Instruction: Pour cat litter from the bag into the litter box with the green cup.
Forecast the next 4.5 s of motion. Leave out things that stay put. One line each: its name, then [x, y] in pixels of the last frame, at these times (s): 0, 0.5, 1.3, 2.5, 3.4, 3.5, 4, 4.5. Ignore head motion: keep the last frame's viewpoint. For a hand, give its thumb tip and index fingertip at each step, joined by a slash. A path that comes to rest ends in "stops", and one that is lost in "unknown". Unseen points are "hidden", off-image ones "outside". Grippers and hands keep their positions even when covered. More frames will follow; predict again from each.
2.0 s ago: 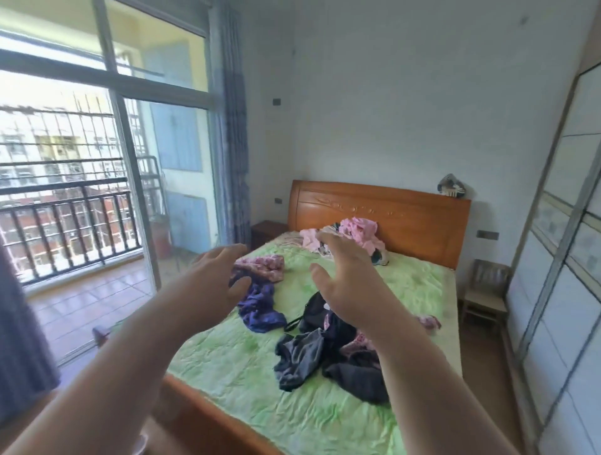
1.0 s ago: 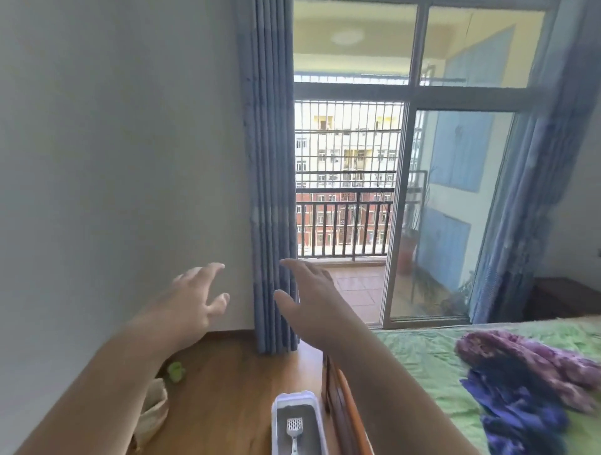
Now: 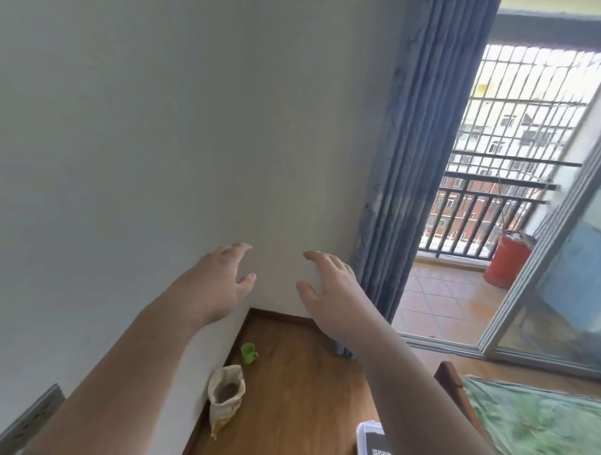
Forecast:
cream cat litter bag: [225, 396] [225, 396] [225, 396] [266, 314] [337, 284] [350, 300] [405, 450] outside
left hand: [254, 270]/[250, 240] [233, 266]/[229, 253] [224, 355]/[223, 360] [243, 293]/[246, 298] [321, 241]/[314, 245] [335, 251]/[329, 256] [393, 356]/[382, 353] outside
right hand: [300, 277]/[303, 245] [266, 255]/[266, 242] [241, 334]/[243, 330] [284, 293]/[282, 292] [344, 271]/[343, 270] [353, 286]/[353, 285] [410, 450]/[406, 445] outside

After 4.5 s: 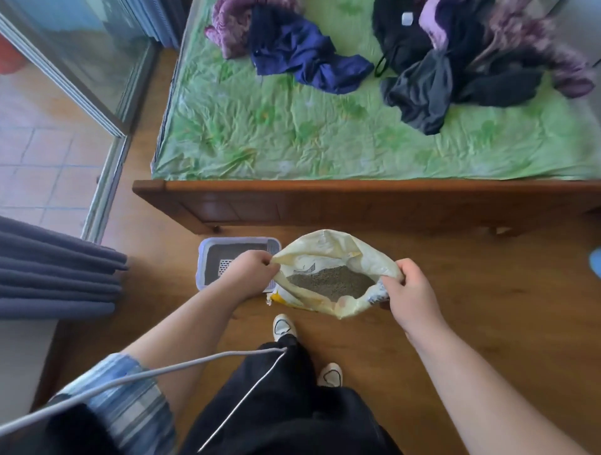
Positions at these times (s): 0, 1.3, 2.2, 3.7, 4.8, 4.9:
cream cat litter bag: [331, 274] [319, 269] stops
left hand: [272, 264]/[266, 275] [304, 225]/[296, 218] outside outside outside outside
right hand: [387, 279]/[387, 281] [362, 223]/[355, 217] outside outside outside outside

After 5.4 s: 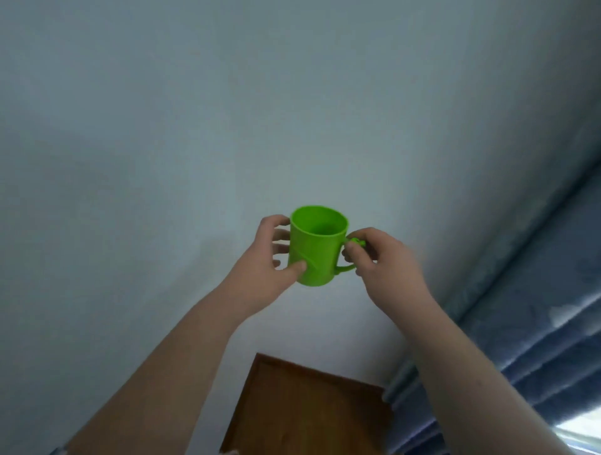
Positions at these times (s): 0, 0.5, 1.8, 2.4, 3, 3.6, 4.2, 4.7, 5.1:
green plastic cup: [316, 245] [467, 86] hidden hidden hidden outside outside outside outside
left hand: [304, 264]/[293, 221] [445, 98]/[437, 31] unknown
right hand: [346, 243]/[346, 249] [529, 71]/[516, 84] unknown

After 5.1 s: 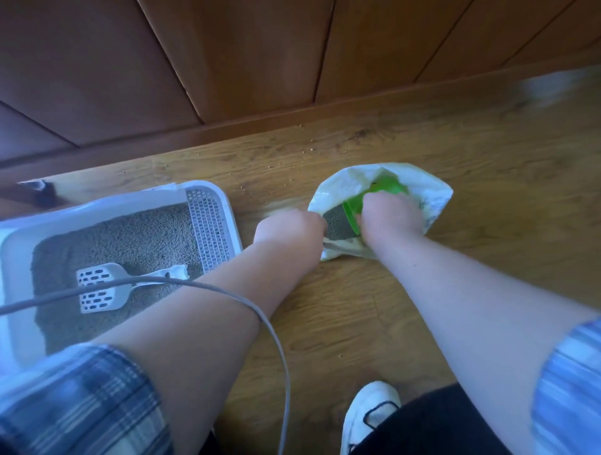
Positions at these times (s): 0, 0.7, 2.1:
cream cat litter bag: [374, 208] [358, 215] [352, 231]
green plastic cup: [368, 201] [330, 215] [294, 163]
left hand: [298, 238]/[315, 238] [294, 243]/[321, 231] [291, 205]/[274, 164]
right hand: [373, 213]/[371, 218] [322, 239]/[327, 242] [328, 153]/[340, 184]

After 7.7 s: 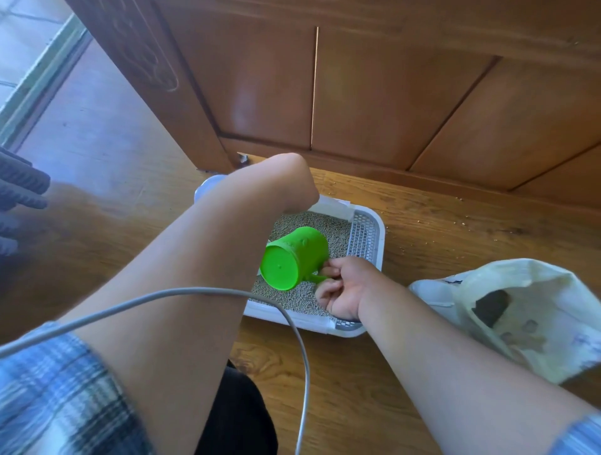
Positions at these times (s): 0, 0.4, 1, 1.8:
cream cat litter bag: [516, 317] [516, 317] [600, 324] [599, 316]
green plastic cup: [294, 258] [343, 271] [575, 329] [482, 286]
right hand: [322, 266]/[330, 266] [364, 240]/[368, 258] [585, 311]/[596, 334] [470, 299]/[469, 305]

